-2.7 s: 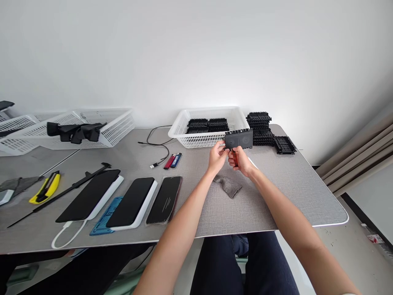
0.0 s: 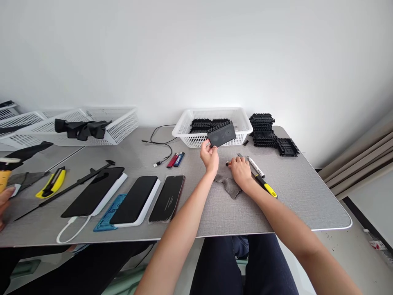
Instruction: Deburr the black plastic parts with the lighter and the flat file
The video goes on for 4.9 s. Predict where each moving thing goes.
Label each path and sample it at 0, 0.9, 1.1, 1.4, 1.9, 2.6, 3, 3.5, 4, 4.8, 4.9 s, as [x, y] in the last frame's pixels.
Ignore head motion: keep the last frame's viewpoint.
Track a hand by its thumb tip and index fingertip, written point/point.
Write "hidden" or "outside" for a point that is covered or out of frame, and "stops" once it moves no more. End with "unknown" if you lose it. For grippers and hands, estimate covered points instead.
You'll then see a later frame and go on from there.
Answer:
black plastic track link: [222, 134] [225, 143] [226, 142] [235, 150] [239, 154] [235, 149] [235, 157] [240, 156] [236, 153] stops
flat file with yellow and black handle: [257, 175] [256, 171] [260, 160] [257, 158] [262, 156] [254, 161] [259, 158] [263, 156] [257, 160] [257, 161] [260, 160]
left hand: [216, 146]/[211, 140] [215, 151]/[213, 152] [216, 151]/[212, 152] [224, 153]/[221, 154] [228, 149]/[228, 145] [232, 152]/[224, 153] [229, 154]/[226, 153] [235, 154]/[233, 154] [231, 152]/[230, 152] stops
right hand: [230, 166]/[231, 164] [251, 165]/[250, 168] [253, 154]/[255, 157] [250, 149]/[255, 152] [250, 151]/[259, 153] [241, 157]/[247, 154] [247, 152]/[249, 153] [252, 149]/[253, 150] [249, 155]/[256, 159] stops

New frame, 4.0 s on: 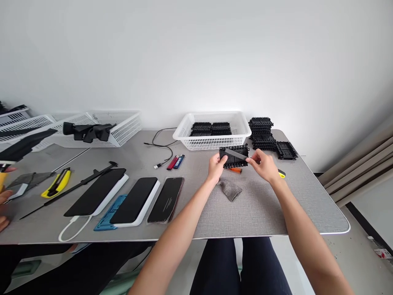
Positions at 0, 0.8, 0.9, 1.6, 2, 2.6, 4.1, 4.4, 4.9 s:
left hand: [230, 155]/[228, 155] [231, 155]/[230, 155] [231, 155]/[230, 154] [234, 157]/[232, 156] [232, 156]/[231, 155] [230, 155]/[229, 153] [232, 158]/[227, 154] [237, 162]/[231, 157] [232, 156]/[230, 154]
right hand: [247, 159]/[254, 162] [246, 158]/[253, 163] [248, 157]/[254, 162] [245, 159]/[252, 164] [249, 157]/[256, 162] [253, 155]/[260, 161] [247, 155]/[257, 158] [251, 155]/[262, 157] [248, 155]/[256, 161]

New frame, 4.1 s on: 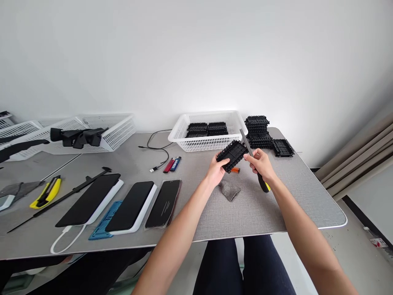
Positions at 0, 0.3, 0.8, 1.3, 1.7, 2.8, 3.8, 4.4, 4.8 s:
black plastic track link: [232, 156] [236, 159] [231, 164] [230, 163] [230, 163] [227, 163] [225, 161] [237, 160] [233, 158]
flat file with yellow and black handle: [254, 161] [259, 158] [253, 160] [248, 165] [245, 166] [247, 166] [247, 164] [257, 160] [258, 158]
left hand: [229, 158]/[224, 154] [235, 162]/[229, 157] [229, 156]/[227, 154] [228, 156]/[225, 154] [226, 155]/[223, 154] [225, 155]/[221, 153] [220, 153]/[215, 154] [231, 159]/[228, 155] [230, 160]/[225, 154]
right hand: [244, 155]/[255, 157] [248, 154]/[260, 156] [245, 154]/[254, 160] [239, 160]/[246, 165] [239, 161]/[244, 166] [240, 159]/[245, 165] [239, 158]/[245, 159] [245, 155]/[248, 152] [249, 152]/[253, 150]

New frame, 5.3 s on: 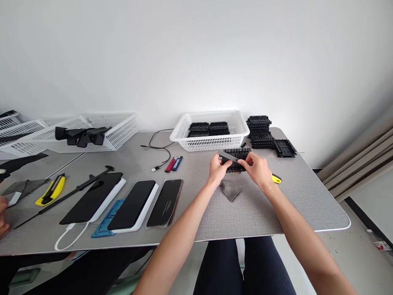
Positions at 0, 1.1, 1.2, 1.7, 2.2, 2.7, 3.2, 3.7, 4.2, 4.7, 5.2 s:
flat file with yellow and black handle: [249, 166] [254, 164] [249, 167] [251, 165] [258, 162] [260, 161] [255, 163] [260, 161] [261, 157] [260, 158] [257, 160]
right hand: [240, 160]/[249, 166] [244, 157]/[253, 165] [241, 159]/[250, 166] [243, 157]/[252, 164] [247, 155]/[257, 163] [249, 154]/[258, 162] [249, 154]/[257, 162] [251, 153]/[259, 161] [255, 149]/[261, 158] [253, 150]/[255, 156] [247, 155]/[249, 156]

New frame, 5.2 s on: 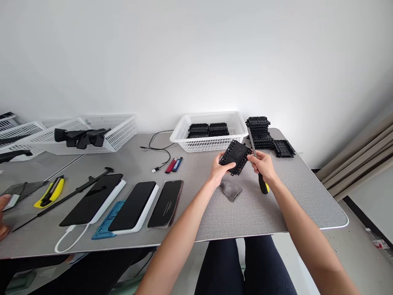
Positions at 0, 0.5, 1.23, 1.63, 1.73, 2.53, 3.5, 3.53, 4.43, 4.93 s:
black plastic track link: [236, 157] [234, 162] [232, 162] [232, 161] [232, 160] [230, 159] [235, 162] [236, 163] [237, 151] [228, 151]
flat file with yellow and black handle: [257, 161] [258, 161] [243, 166] [243, 167] [242, 167] [247, 164] [252, 166] [252, 166] [256, 166] [254, 164]
left hand: [237, 163]/[229, 156] [233, 158]/[229, 155] [232, 159]/[226, 158] [232, 159]/[224, 157] [231, 159]/[225, 157] [227, 158]/[222, 159] [227, 160]/[225, 159] [227, 160]/[225, 159] [224, 152]/[229, 152] [225, 152]/[223, 150]
right hand: [247, 155]/[249, 156] [248, 153]/[250, 149] [239, 164]/[236, 149] [239, 160]/[247, 146] [238, 160]/[246, 146] [244, 159]/[250, 143] [245, 151]/[242, 152] [244, 151]/[241, 154] [243, 158]/[251, 158] [249, 151]/[248, 154]

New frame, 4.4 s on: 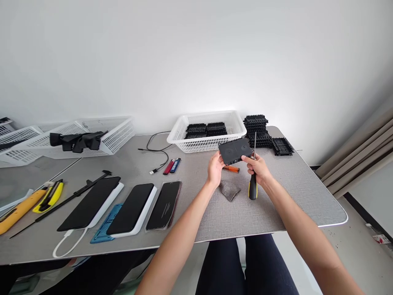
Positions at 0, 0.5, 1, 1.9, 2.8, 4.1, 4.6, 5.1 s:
black plastic track link: [235, 151] [226, 151] [229, 150] [232, 150] [224, 151] [221, 153] [227, 159] [227, 159]
flat file with yellow and black handle: [254, 166] [252, 163] [252, 163] [251, 164] [257, 162] [263, 159] [256, 163] [255, 164]
left hand: [221, 152]/[227, 152] [222, 152]/[221, 150] [225, 155]/[224, 150] [227, 155]/[225, 147] [219, 151]/[219, 148] [217, 153]/[214, 151] [221, 164]/[219, 162] [219, 163]/[218, 161]
right hand: [241, 157]/[250, 157] [246, 150]/[246, 153] [243, 155]/[253, 165] [241, 157]/[250, 167] [245, 156]/[252, 165] [252, 154]/[261, 164] [242, 160]/[254, 169] [242, 159]/[255, 168]

